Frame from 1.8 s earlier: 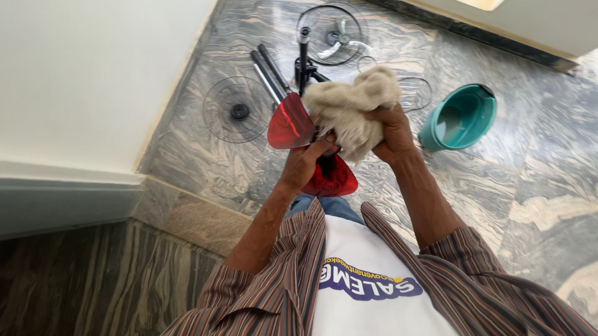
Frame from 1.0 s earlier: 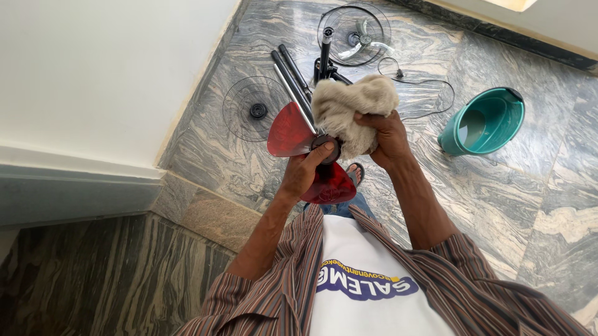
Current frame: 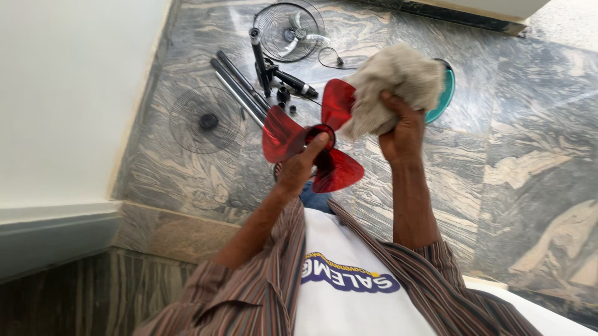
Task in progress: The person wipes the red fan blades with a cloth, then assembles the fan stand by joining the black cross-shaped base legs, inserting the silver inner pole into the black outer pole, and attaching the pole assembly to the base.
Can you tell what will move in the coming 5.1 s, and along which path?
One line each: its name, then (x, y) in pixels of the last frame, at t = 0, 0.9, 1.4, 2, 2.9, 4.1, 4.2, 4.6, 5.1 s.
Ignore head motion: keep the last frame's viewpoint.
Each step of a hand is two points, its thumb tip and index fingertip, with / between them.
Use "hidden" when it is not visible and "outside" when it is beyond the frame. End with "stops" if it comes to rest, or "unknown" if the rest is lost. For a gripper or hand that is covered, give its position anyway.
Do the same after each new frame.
red three-blade fan propeller: (320, 138) (321, 130) (330, 126) (332, 126) (333, 143) (305, 115) (304, 112) (331, 115) (341, 129)
beige cloth: (394, 89) (354, 114) (360, 129) (388, 133) (357, 139) (386, 155) (411, 138) (357, 140) (364, 158)
left hand: (322, 136)/(329, 141) (325, 137)/(327, 123) (329, 142)/(330, 125) (329, 144)/(333, 126) (328, 155)/(330, 122) (309, 131)/(297, 100) (309, 131)/(296, 103) (319, 128)/(318, 100) (333, 135)/(329, 134)
right hand: (387, 95)/(397, 79) (331, 124)/(340, 117) (341, 148)/(347, 130) (385, 127)/(387, 116) (350, 172)/(351, 140) (385, 162)/(393, 138) (407, 150)/(418, 122) (334, 146)/(341, 126) (363, 138)/(360, 130)

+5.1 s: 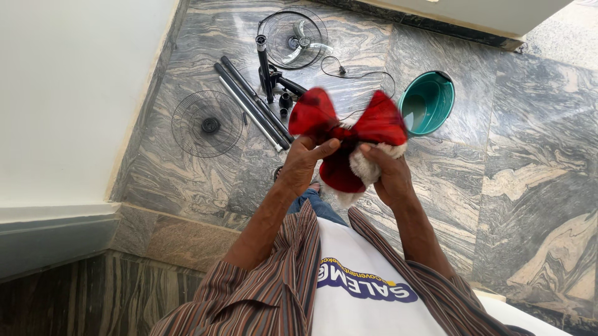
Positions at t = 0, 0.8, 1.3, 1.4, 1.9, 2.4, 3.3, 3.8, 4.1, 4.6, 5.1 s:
red three-blade fan propeller: (346, 137) (337, 150) (327, 127) (326, 127) (332, 153) (332, 159) (317, 154) (323, 163) (317, 141) (346, 134) (392, 121)
beige cloth: (368, 165) (363, 127) (354, 144) (371, 143) (368, 156) (367, 136) (393, 126) (386, 108) (443, 125) (412, 138) (397, 156)
left hand: (338, 142)/(334, 142) (346, 161)/(336, 120) (329, 141)/(332, 122) (323, 142)/(324, 122) (336, 162)/(334, 139) (337, 162)/(342, 142) (319, 151)/(320, 128) (322, 160)/(322, 136) (315, 138)/(311, 113) (346, 123)/(353, 109) (403, 128)/(396, 108)
right hand: (368, 146)/(364, 138) (344, 145)/(350, 124) (348, 180)/(347, 162) (365, 171)/(376, 144) (360, 160)/(362, 154) (357, 143)/(370, 123) (394, 128)/(403, 120) (387, 113)/(396, 102) (449, 136)/(456, 120) (396, 150)/(420, 130) (384, 173)/(396, 153)

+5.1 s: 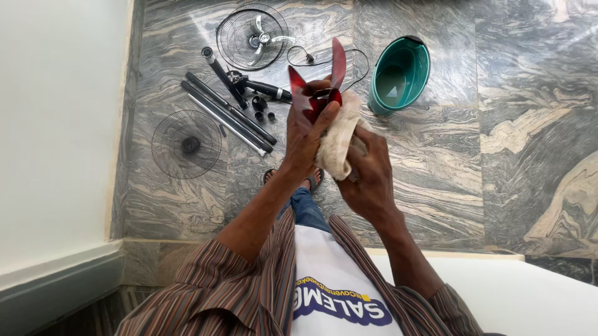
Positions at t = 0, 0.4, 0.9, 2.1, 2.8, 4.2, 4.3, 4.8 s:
red three-blade fan propeller: (324, 103) (315, 103) (306, 116) (310, 108) (313, 161) (305, 156) (311, 158) (313, 156)
beige cloth: (339, 137) (340, 143) (356, 167) (316, 140) (355, 121) (335, 134) (346, 143) (396, 114)
left hand: (334, 108)/(328, 86) (326, 106)/(315, 86) (312, 122)/(298, 86) (327, 164)/(320, 121) (314, 176)/(314, 128) (319, 162)/(323, 145) (322, 167)/(330, 153) (315, 171)/(327, 131)
right hand: (331, 157)/(337, 134) (334, 156)/(338, 137) (365, 161)/(372, 143) (316, 176)/(310, 168) (353, 121)/(371, 97) (329, 163)/(354, 125) (330, 163)/(362, 109) (395, 104)/(432, 90)

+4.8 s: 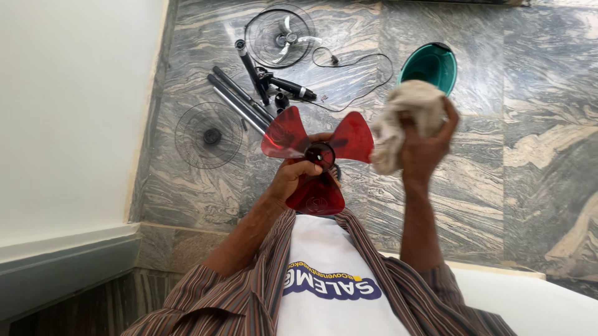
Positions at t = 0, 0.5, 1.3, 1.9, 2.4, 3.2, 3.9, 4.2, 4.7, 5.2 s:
red three-blade fan propeller: (320, 156) (341, 149) (341, 134) (338, 129) (332, 127) (307, 127) (299, 129) (297, 117) (313, 110) (308, 112)
beige cloth: (406, 119) (373, 139) (361, 153) (353, 153) (345, 156) (325, 152) (324, 161) (357, 158) (324, 163) (327, 167)
left hand: (320, 171)/(334, 132) (353, 158)/(353, 128) (342, 129)/(357, 112) (319, 123)/(351, 105) (315, 126)/(350, 106) (299, 124)/(324, 106) (297, 139)/(317, 110) (272, 119)/(299, 91) (316, 115)/(312, 86) (312, 112)/(307, 86)
right hand: (405, 109)/(445, 97) (369, 137)/(382, 117) (353, 168)/(384, 131) (340, 175)/(376, 127) (345, 178)/(365, 131) (331, 177)/(331, 132) (320, 182)/(327, 134) (349, 164)/(363, 126) (324, 187)/(319, 146) (327, 184)/(325, 154)

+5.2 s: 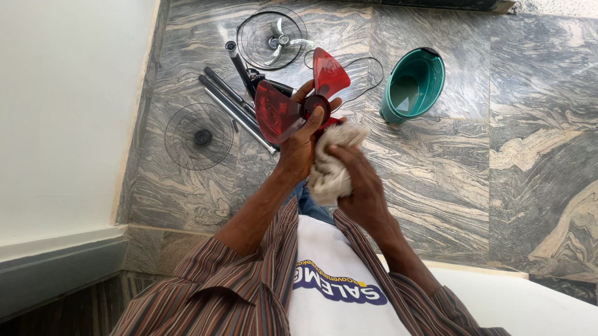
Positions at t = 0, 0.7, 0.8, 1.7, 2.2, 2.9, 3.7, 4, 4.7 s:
red three-blade fan propeller: (316, 108) (315, 106) (315, 112) (332, 143) (379, 101) (314, 108) (327, 135) (331, 145) (344, 149)
beige cloth: (335, 163) (360, 171) (388, 150) (389, 129) (412, 127) (426, 120) (435, 107) (373, 136) (395, 147)
left hand: (320, 108)/(314, 82) (317, 103)/(320, 93) (318, 107)/(318, 94) (338, 140)/(333, 113) (322, 139)/(337, 123) (302, 109)/(316, 101) (321, 132)/(331, 123) (336, 135)/(342, 144) (346, 140)/(352, 146)
right hand: (334, 181)/(333, 150) (373, 168)/(365, 149) (407, 154)/(398, 135) (404, 131)/(383, 119) (420, 124)/(410, 109) (418, 126)/(424, 109) (449, 112)/(442, 90) (374, 131)/(371, 110) (394, 135)/(392, 114)

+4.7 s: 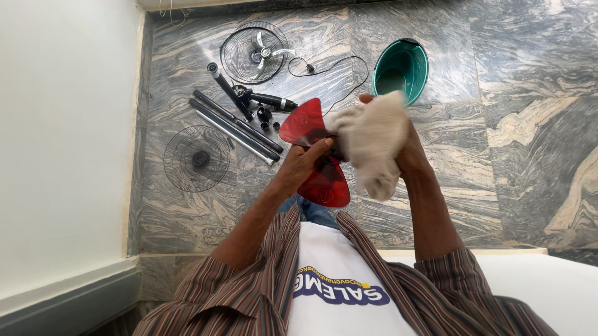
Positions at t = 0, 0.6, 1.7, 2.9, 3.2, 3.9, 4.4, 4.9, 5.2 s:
red three-blade fan propeller: (325, 149) (312, 138) (329, 169) (300, 125) (303, 128) (295, 127) (316, 122) (322, 121) (323, 132)
beige cloth: (373, 140) (405, 125) (351, 140) (357, 145) (344, 145) (361, 143) (349, 146) (372, 145) (327, 152)
left hand: (325, 140)/(333, 144) (305, 139)/(315, 133) (331, 163)/(334, 158) (298, 135)/(303, 127) (301, 134)/(305, 123) (292, 136)/(298, 123) (318, 135)/(311, 111) (326, 136)/(317, 112) (322, 144)/(317, 116)
right hand: (370, 129)/(365, 108) (427, 120)/(414, 107) (372, 103)/(368, 89) (340, 126)/(344, 111) (327, 122)/(334, 109) (349, 131)/(370, 107) (326, 155)/(352, 100) (341, 152)/(390, 97) (327, 168)/(345, 106)

